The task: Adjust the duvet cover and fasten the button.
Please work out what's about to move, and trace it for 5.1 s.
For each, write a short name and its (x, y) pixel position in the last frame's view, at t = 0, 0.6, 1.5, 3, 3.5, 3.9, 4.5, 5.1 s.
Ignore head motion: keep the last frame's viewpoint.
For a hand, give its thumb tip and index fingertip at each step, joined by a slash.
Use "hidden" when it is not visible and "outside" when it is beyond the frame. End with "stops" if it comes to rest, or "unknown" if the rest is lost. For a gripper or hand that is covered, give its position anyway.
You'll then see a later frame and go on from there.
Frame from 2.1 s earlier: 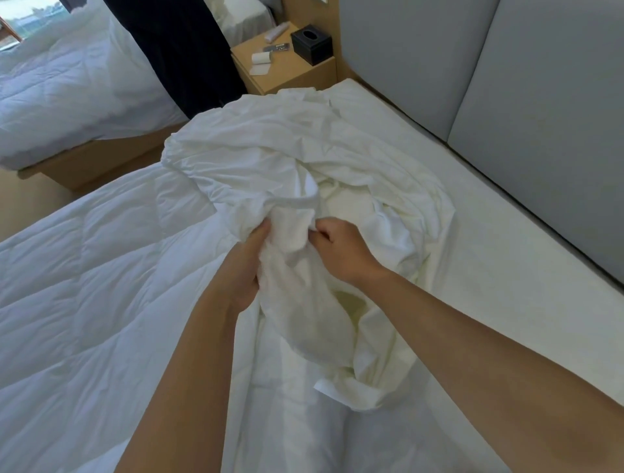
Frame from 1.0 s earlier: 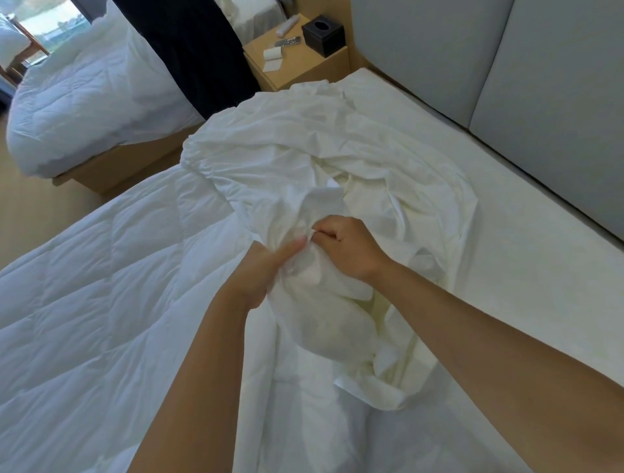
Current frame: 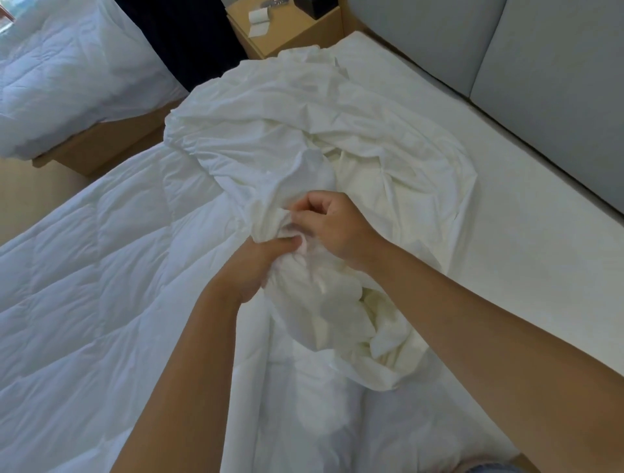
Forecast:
white duvet cover: (327, 180) (321, 186) (321, 187) (320, 190) (330, 179) (321, 172) (319, 188) (327, 200)
left hand: (300, 237)/(306, 222) (270, 221)/(295, 222) (296, 228)/(292, 212) (271, 226)/(281, 213) (300, 227)/(299, 215) (276, 245)/(263, 206) (274, 228)/(288, 219) (310, 313)/(321, 303)
right hand: (294, 214)/(289, 222) (307, 247)/(304, 259) (312, 241)/(310, 246) (314, 238)/(305, 235) (267, 188)/(256, 201) (295, 189)/(273, 192) (293, 224)/(309, 247) (344, 307)/(369, 324)

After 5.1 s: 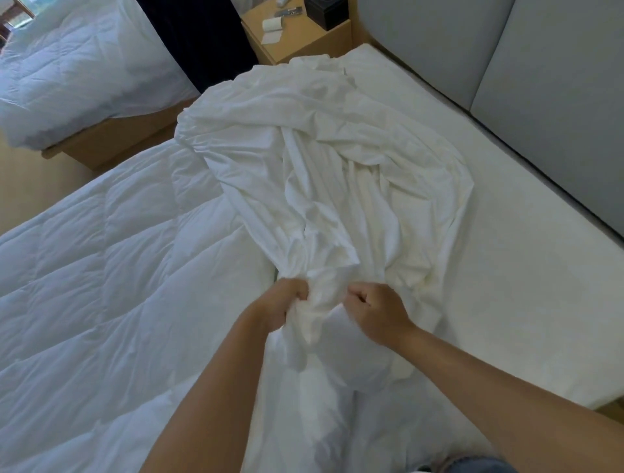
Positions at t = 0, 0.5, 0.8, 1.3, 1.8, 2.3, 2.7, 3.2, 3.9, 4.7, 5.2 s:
left hand: (310, 300)/(321, 293) (325, 279)/(330, 274) (318, 282)/(329, 277) (327, 288)/(323, 282) (224, 221)/(253, 192) (304, 230)/(300, 244) (303, 246)/(315, 254) (316, 255)/(323, 265) (297, 236)/(315, 233) (280, 222)/(291, 215) (308, 242)/(323, 270)
right hand: (343, 295)/(365, 311) (350, 278)/(355, 293) (331, 288)/(343, 300) (317, 219)/(318, 226) (296, 188)/(306, 204) (276, 261)/(278, 269) (316, 274)/(320, 259) (292, 288)/(309, 304) (315, 233)/(318, 222) (304, 225)/(323, 244) (283, 218)/(292, 238)

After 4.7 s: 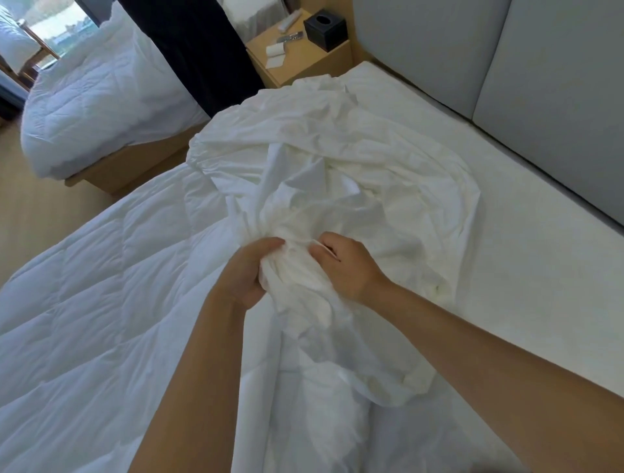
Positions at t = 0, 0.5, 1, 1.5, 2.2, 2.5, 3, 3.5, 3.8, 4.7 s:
white duvet cover: (339, 210) (340, 205) (338, 201) (340, 209) (341, 206) (328, 206) (346, 199) (352, 196) (361, 192) (358, 187)
left hand: (286, 241)/(296, 234) (312, 261)/(330, 286) (332, 275)/(343, 273) (309, 256)/(317, 249) (321, 276)/(329, 269) (304, 277)/(315, 263) (311, 246)/(327, 240) (328, 238)/(339, 246) (322, 253)/(322, 246) (313, 229)/(326, 215)
right hand: (309, 243)/(328, 261) (289, 238)/(298, 257) (266, 232)/(269, 241) (358, 269)/(359, 285) (354, 230)/(350, 233) (334, 177)/(338, 198) (313, 220)/(321, 234) (321, 202)/(281, 225) (334, 187)/(298, 210) (312, 200)/(322, 215)

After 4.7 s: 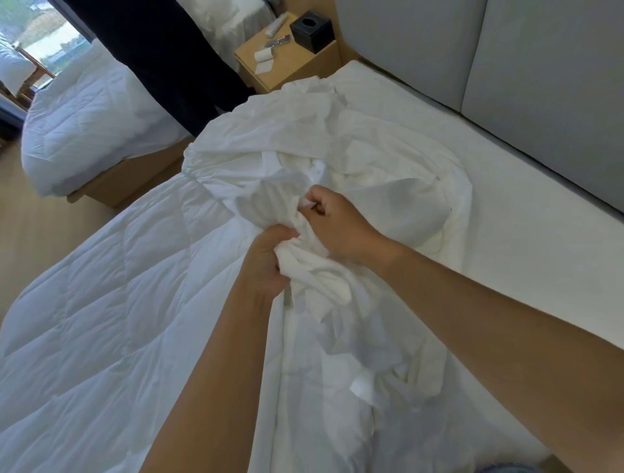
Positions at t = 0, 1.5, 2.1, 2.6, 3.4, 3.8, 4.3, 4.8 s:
white duvet cover: (341, 190) (335, 214) (311, 207) (312, 201) (328, 208) (329, 207) (331, 209) (321, 200)
left hand: (299, 234)/(311, 220) (322, 275)/(331, 266) (330, 279)/(329, 260) (333, 287)/(345, 266) (336, 299)/(345, 284) (332, 287)/(343, 274) (345, 295)/(347, 280) (343, 264)/(351, 252)
right hand: (297, 205)/(308, 219) (365, 217)/(366, 233) (317, 221)/(327, 232) (301, 219)/(309, 225) (364, 287)/(372, 293) (357, 282)/(353, 278) (377, 253)/(382, 265) (328, 215)/(332, 224)

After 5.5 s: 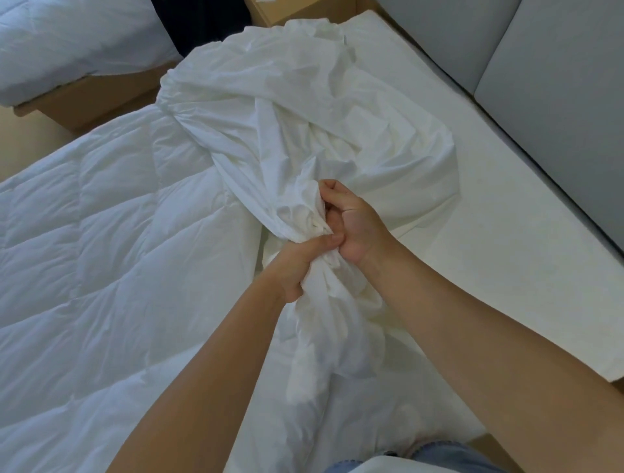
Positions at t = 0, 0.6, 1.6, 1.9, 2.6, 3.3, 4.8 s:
white duvet cover: (312, 161) (318, 169) (323, 168) (338, 164) (359, 216) (362, 222) (377, 229)
left hand: (343, 241)/(343, 232) (311, 273)/(323, 257) (326, 253)/(333, 244) (355, 251)/(370, 252) (353, 308)/(354, 300) (358, 299)/(370, 292) unknown
right hand: (317, 187)/(312, 189) (334, 256)/(335, 253) (356, 224)/(364, 211) (352, 248)/(359, 249) (361, 293)/(358, 293) (362, 264)/(362, 270) (348, 296)/(351, 280)

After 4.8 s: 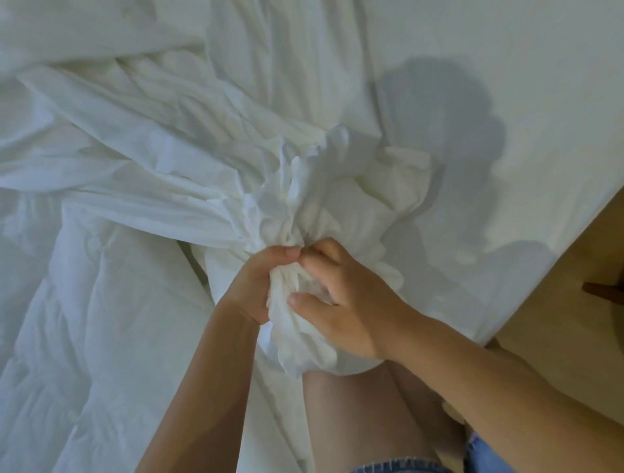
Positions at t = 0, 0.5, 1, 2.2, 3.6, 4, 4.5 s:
white duvet cover: (258, 161) (262, 155) (263, 151) (271, 144) (270, 161) (263, 159) (261, 157)
right hand: (283, 289)/(278, 256) (356, 236)/(362, 189) (322, 251)/(326, 262) (346, 227)/(336, 231) (329, 294)/(301, 254) (384, 228)/(381, 232) (348, 232)/(359, 253)

